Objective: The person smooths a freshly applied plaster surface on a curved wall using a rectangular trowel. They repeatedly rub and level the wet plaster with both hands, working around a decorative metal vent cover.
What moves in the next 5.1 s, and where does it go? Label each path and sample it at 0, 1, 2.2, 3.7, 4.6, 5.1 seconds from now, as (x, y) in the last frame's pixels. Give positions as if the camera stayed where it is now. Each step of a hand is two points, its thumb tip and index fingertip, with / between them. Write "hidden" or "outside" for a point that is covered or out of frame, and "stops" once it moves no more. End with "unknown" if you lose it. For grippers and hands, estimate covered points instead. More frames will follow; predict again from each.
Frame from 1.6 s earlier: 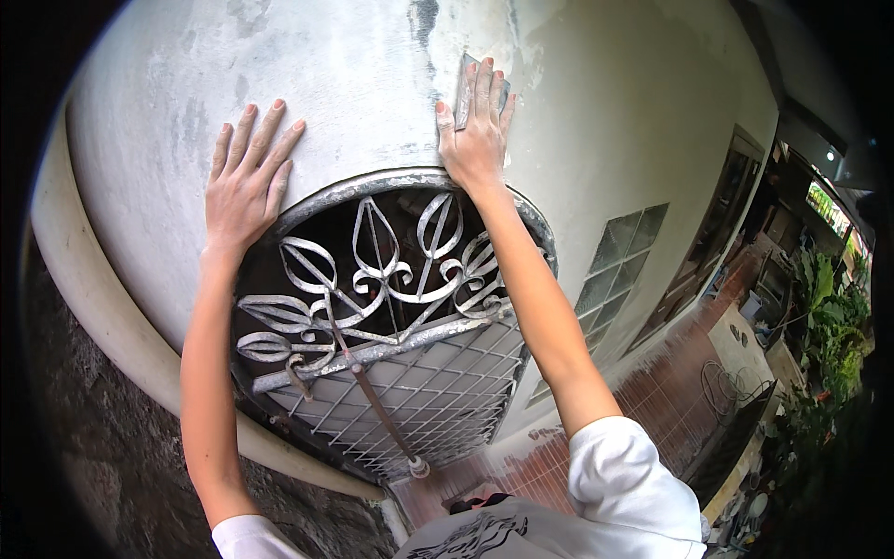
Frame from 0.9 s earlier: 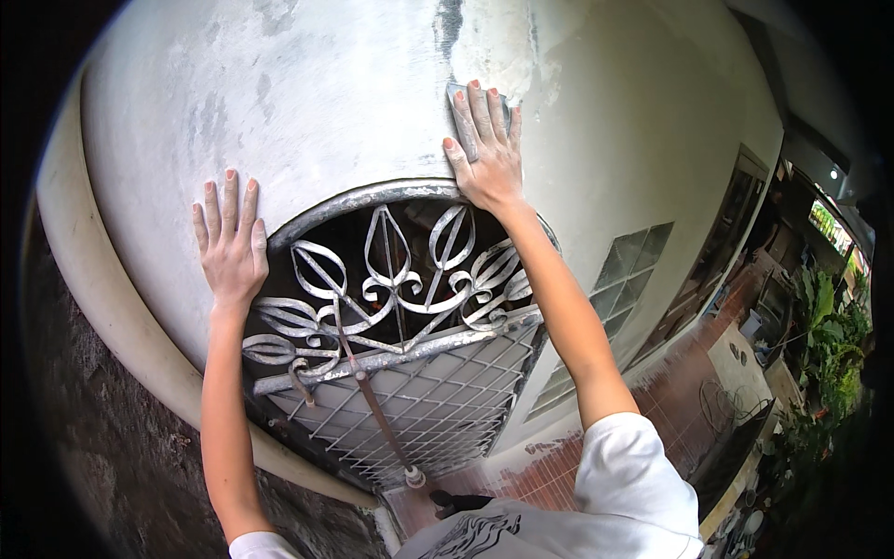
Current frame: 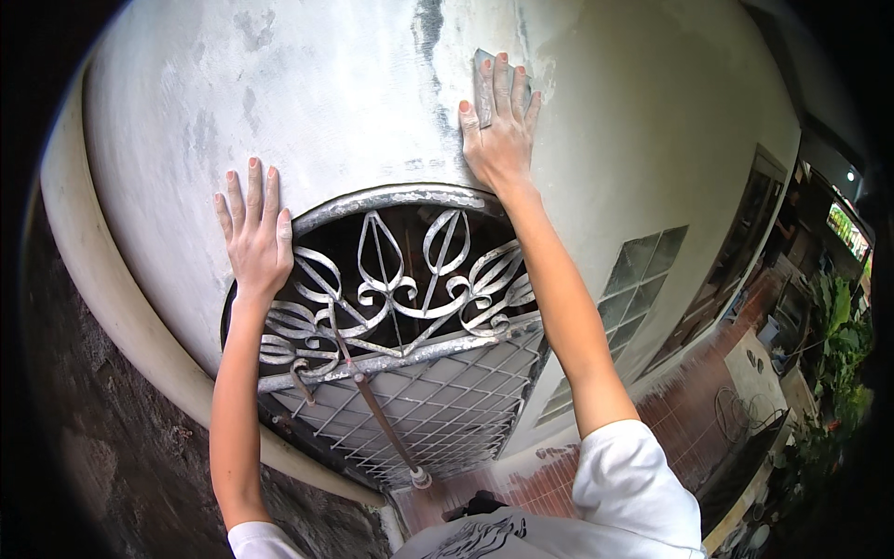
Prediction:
gray folded sandpaper sheet: (497, 87) (472, 107) (467, 115) (440, 354) (427, 174) (453, 114)
left hand: (280, 211)/(275, 165) (442, 37)/(457, 2) (264, 66)/(265, 23) (209, 245)/(189, 212) (447, 194)/(444, 174) (451, 135)/(469, 98)
right hand: (460, 110)/(480, 65) (465, 137)/(449, 94) (434, 142)/(451, 87) (439, 369)/(429, 345) (522, 371)/(501, 369) (518, 380)/(505, 377)

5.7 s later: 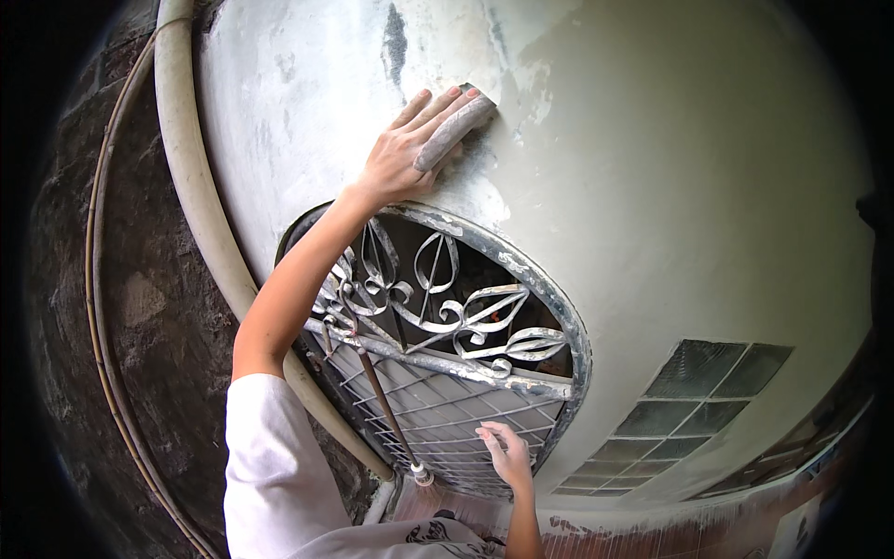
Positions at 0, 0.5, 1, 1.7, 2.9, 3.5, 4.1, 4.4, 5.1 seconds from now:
gray folded sandpaper sheet: (457, 129) (469, 114) (466, 127) (417, 347) (424, 383) (600, 182) outside outside outside
left hand: (448, 148)/(473, 107) (463, 134)/(490, 98) (460, 148)/(488, 107) (414, 365)/(424, 349) (372, 406)/(379, 383) (481, 242)/(492, 188) (466, 186)/(479, 137) (454, 187)/(473, 143) (444, 204)/(465, 161)
right hand: (486, 434)/(485, 426) (459, 447)/(461, 435) (497, 495)/(500, 489) (457, 467)/(463, 452) (415, 393)/(424, 389) (562, 206)/(587, 173) (469, 19)/outside outside outside

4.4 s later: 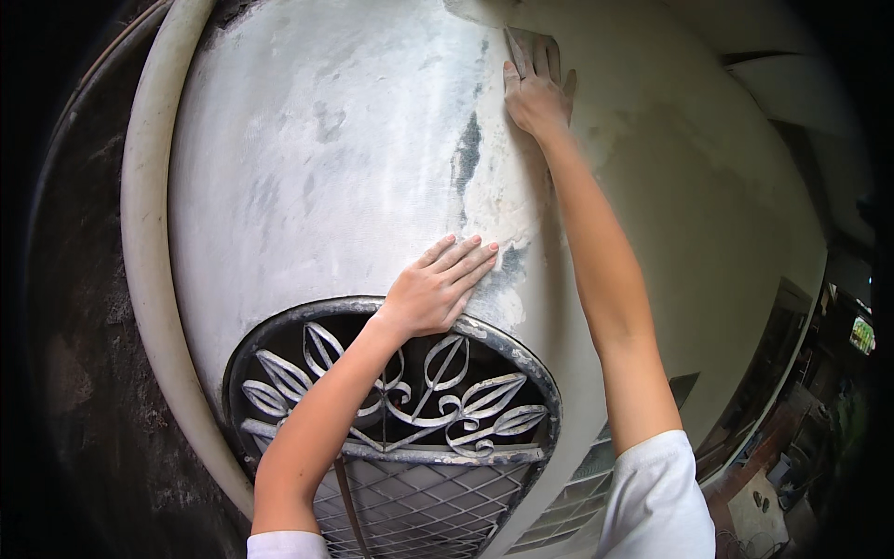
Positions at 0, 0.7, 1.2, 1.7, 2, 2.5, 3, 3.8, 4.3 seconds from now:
gray folded sandpaper sheet: (531, 55) (520, 40) (484, 212) (533, 49) (501, 110) (472, 276) (488, 275) stops
left hand: (469, 292)/(493, 256) (461, 307)/(485, 271) (445, 323)/(470, 288) (434, 257)/(465, 227) (421, 161)/(428, 121) (518, 110)/(519, 72) (515, 79)/(508, 42) (439, 158)/(460, 142) (423, 157)/(445, 124)
right hand: (506, 68)/(517, 40) (498, 50)/(511, 26) (472, 241)/(473, 194) (504, 52)/(512, 21) (486, 140)/(489, 98) (467, 312)/(460, 271) (477, 310)/(476, 269) (478, 313)/(477, 272) (479, 318)/(476, 274)

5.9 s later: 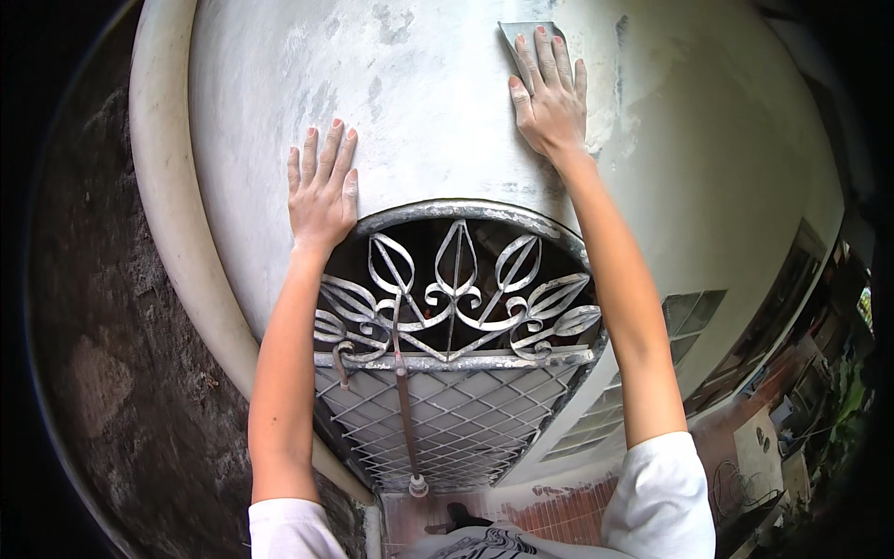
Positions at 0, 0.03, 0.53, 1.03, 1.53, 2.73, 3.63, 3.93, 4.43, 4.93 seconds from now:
gray folded sandpaper sheet: (532, 52) (526, 59) (547, 127) (598, 124) (570, 127) (555, 161) (560, 172) (561, 159) (549, 157) (552, 159)
left hand: (349, 171)/(354, 128) (345, 175)/(349, 133) (303, 218)/(277, 191) (487, 150)/(473, 105) (498, 142)/(507, 101) (334, 159)/(343, 119) (331, 163)/(336, 122) (402, 167)/(385, 123) (497, 166)/(499, 120) (490, 180)/(493, 137)
right hand: (518, 79)/(523, 37) (512, 85)/(515, 42) (533, 161)/(530, 120) (574, 146)/(588, 109) (554, 157)/(564, 116) (529, 177)/(545, 136) (536, 183)/(554, 146) (536, 177)/(560, 139) (535, 181)/(546, 141) (537, 183)/(550, 140)

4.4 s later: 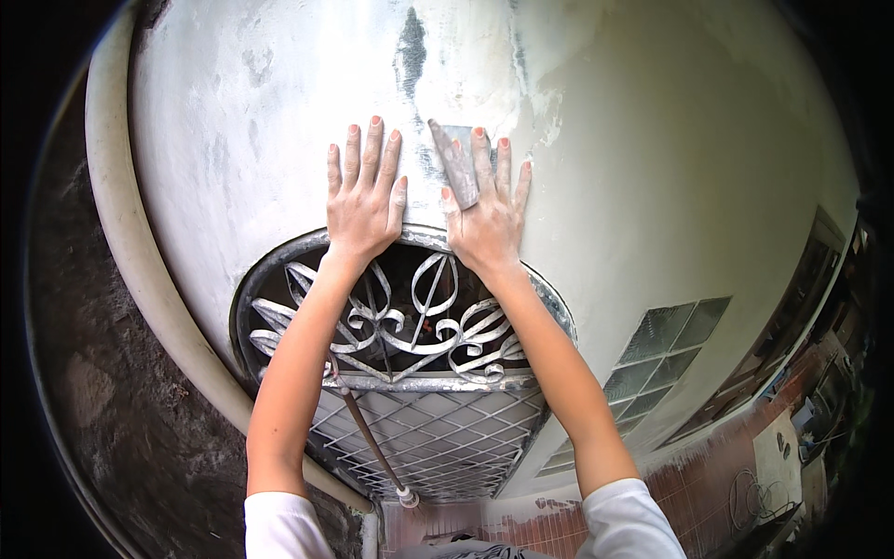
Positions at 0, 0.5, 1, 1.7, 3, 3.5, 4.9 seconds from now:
gray folded sandpaper sheet: (460, 161) (460, 162) (470, 161) (476, 99) (399, 18) (464, 143) (463, 163)
left hand: (400, 180)/(393, 130) (397, 197)/(392, 149) (391, 208)/(403, 163) (236, 218)/(237, 183) (219, 249)/(210, 220) (287, 209)/(264, 170) (399, 53)/(418, 19)
right hand: (447, 190)/(452, 142) (447, 192)/(452, 141) (458, 191)/(460, 144) (445, 131)/(475, 85) (380, 56)/(394, 4) (431, 176)/(459, 124) (444, 198)/(453, 147)

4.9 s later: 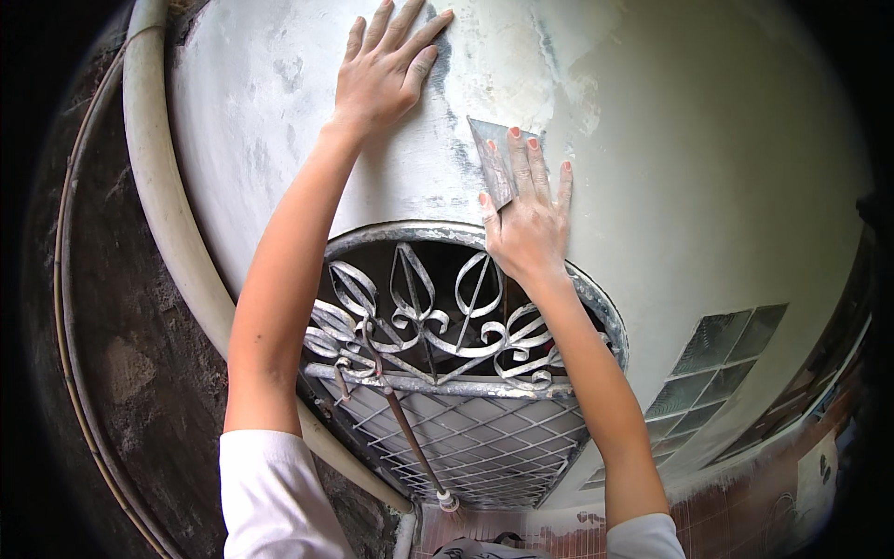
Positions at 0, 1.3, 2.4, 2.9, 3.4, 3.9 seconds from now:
gray folded sandpaper sheet: (503, 159) outside outside outside outside outside
left hand: (427, 52)/(441, 18) (242, 159)/(234, 128) (283, 249)/(269, 217) (282, 250)/(266, 221) (281, 259)/(264, 231) (282, 263)/(264, 233)
right hand: (485, 196)/(492, 143) outside outside outside outside outside

